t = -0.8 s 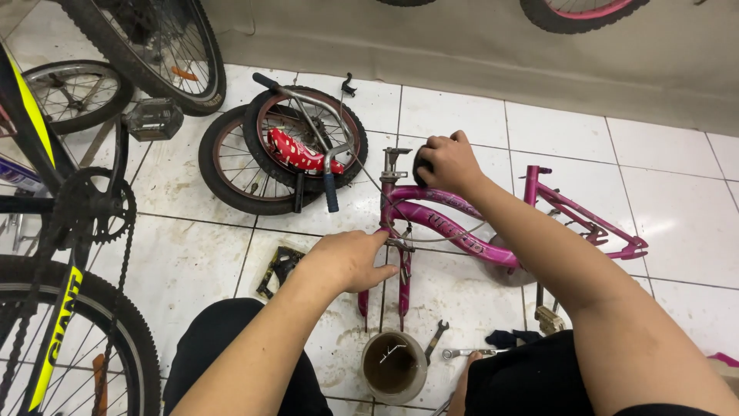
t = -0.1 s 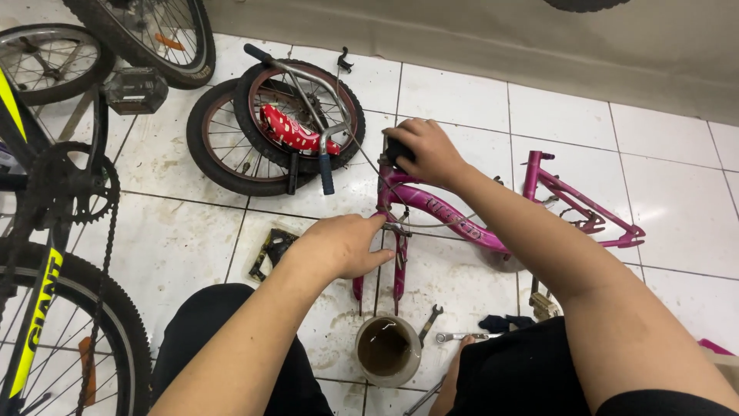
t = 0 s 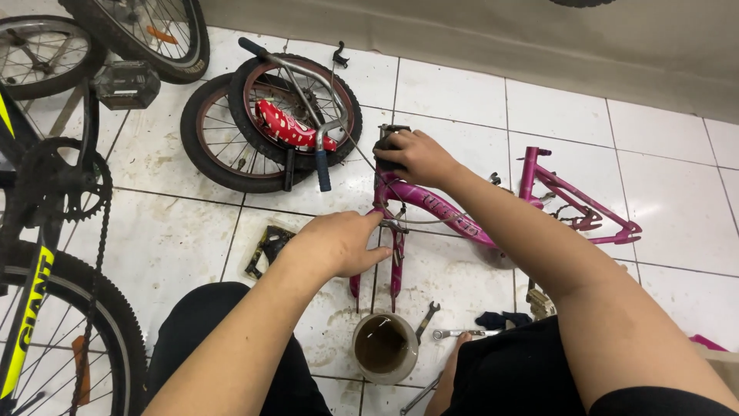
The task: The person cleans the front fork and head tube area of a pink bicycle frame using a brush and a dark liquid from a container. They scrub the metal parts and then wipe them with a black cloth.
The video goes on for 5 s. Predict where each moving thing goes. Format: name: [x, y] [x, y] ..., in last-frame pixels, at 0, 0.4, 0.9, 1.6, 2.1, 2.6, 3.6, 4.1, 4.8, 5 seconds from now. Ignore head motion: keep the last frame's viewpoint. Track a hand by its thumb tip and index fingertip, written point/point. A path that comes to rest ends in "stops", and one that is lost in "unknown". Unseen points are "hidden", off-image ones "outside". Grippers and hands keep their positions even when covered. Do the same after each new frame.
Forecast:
black cloth: [389, 151] [423, 138] [396, 143] [417, 155] [423, 119] [395, 131] stops
right hand: [397, 171]/[378, 154] [438, 120]/[435, 109] [398, 158]/[398, 136] [418, 141]/[417, 136] [430, 99]/[418, 99] [403, 143]/[393, 115] [400, 134]/[392, 107] [400, 134]/[394, 111] [398, 132]/[392, 112] [400, 132]/[388, 108]

